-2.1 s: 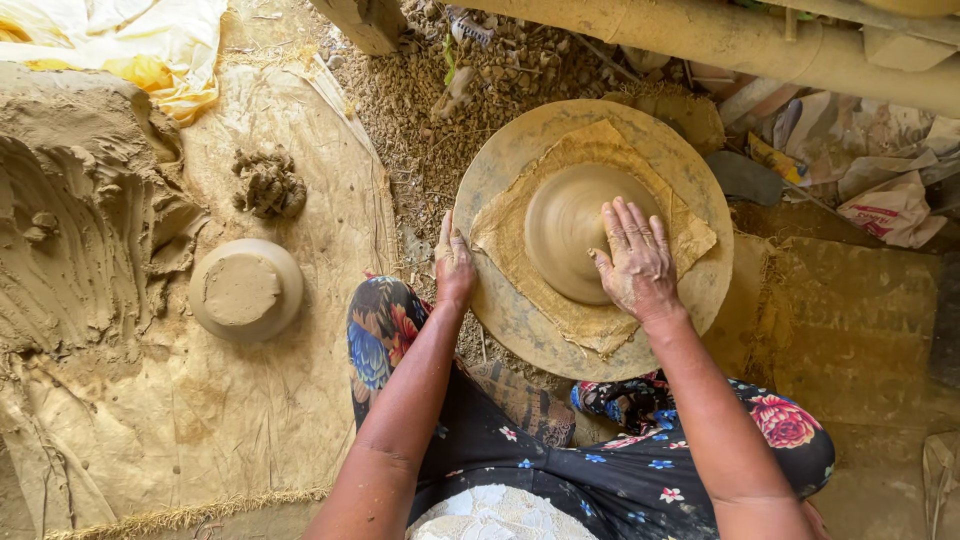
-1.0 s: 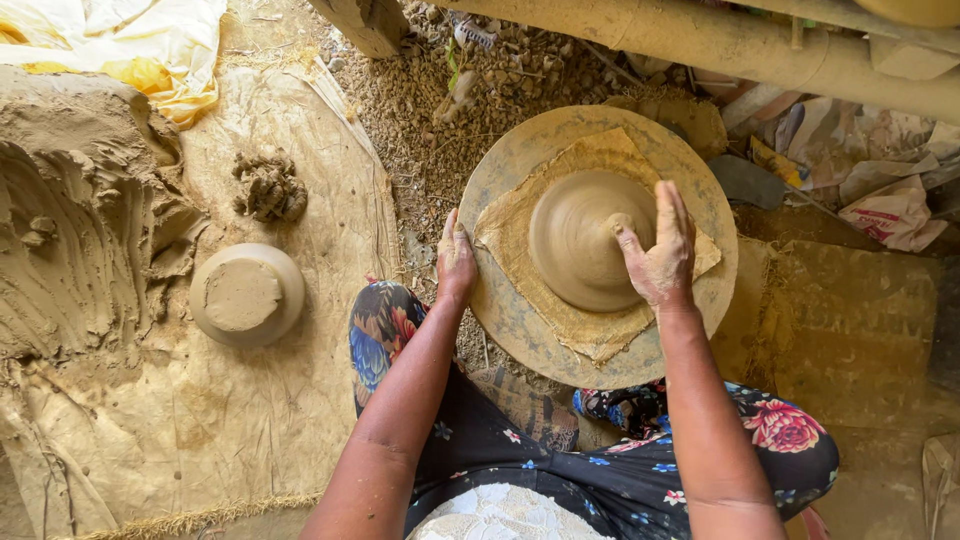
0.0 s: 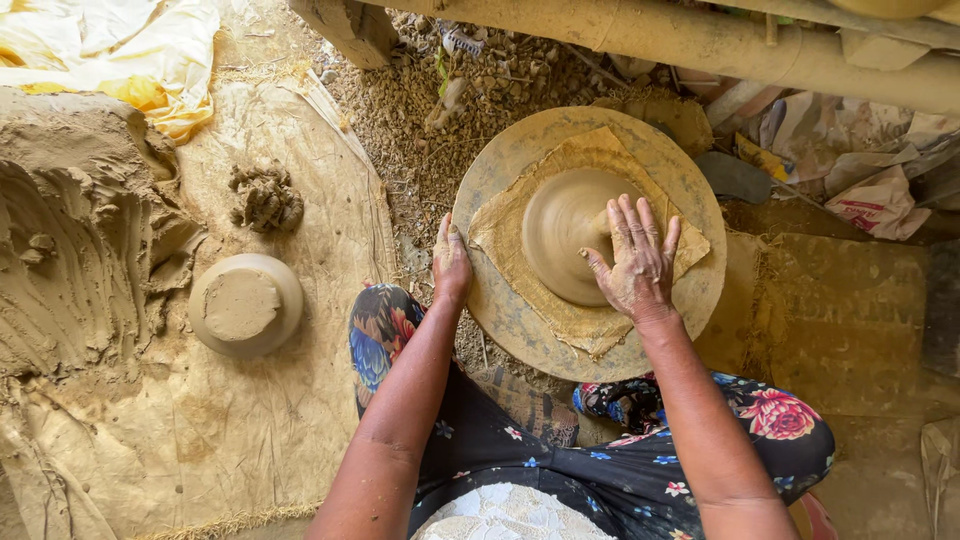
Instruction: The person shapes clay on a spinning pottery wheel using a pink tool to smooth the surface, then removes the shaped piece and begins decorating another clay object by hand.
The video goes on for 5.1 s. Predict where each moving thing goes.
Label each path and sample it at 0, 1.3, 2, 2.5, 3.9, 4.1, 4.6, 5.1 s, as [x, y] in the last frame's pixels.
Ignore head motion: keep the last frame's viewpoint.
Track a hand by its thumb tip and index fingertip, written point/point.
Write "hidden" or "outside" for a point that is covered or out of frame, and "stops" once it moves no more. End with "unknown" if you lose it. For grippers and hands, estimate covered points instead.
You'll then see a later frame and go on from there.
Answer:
round pottery wheel: [588, 245] [602, 225] stops
pink smoothing strip: hidden hidden outside outside outside outside outside [946, 423]
domed clay lid with knob: [591, 235] [607, 219] stops
left hand: [455, 229]/[449, 212] [442, 234]/[445, 200] [459, 199]/[480, 147] [866, 518]/[922, 461] outside outside outside [810, 349]/[776, 266]
right hand: [587, 255]/[611, 205] outside outside outside [757, 519]/[790, 519] [736, 518]/[776, 522] outside outside

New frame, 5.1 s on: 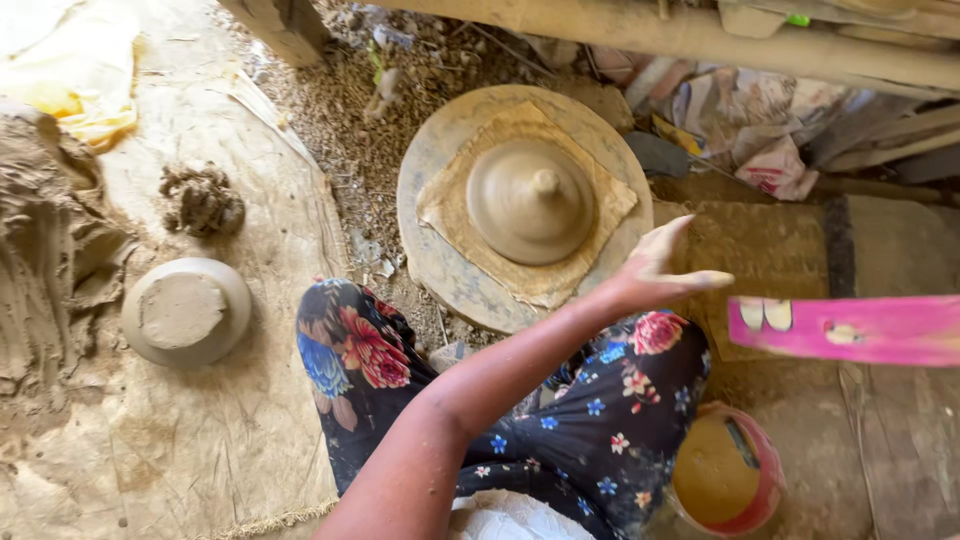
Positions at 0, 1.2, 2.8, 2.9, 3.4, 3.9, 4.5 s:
round pottery wheel: [525, 210] [535, 227] [537, 224] [537, 218] [533, 218] stops
pink smoothing strip: [847, 328] [557, 196] [565, 183] [566, 180] [565, 181] stops
left hand: [727, 282]/[691, 212] [431, 167]/[389, 147] [422, 244]/[423, 256] [435, 274]/[416, 279] [423, 205]/[409, 219] [437, 129]/[401, 125] [443, 128]/[401, 125]
right hand: [863, 249]/[882, 221] [556, 197]/[563, 193] [551, 179]/[556, 187] [550, 178]/[554, 187] [551, 181]/[557, 196] stops

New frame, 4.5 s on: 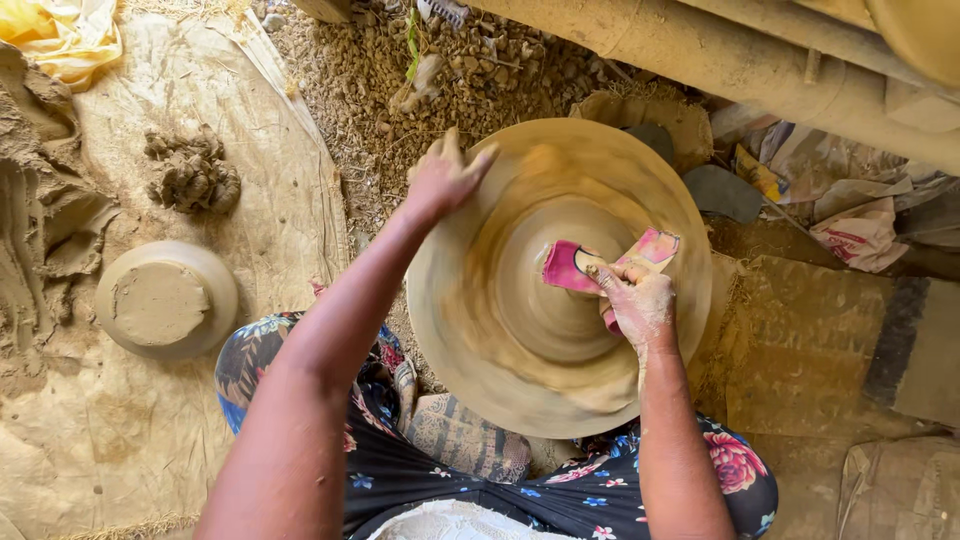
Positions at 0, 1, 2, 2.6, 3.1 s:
left hand: [486, 155]/[440, 130] [460, 191]/[428, 186] [446, 317]/[446, 317] [487, 457]/[492, 445] [496, 454]/[489, 435]
right hand: [593, 267]/[599, 270] [596, 266]/[598, 283] [597, 269]/[600, 286] [599, 270]/[606, 292] [600, 275]/[627, 255]

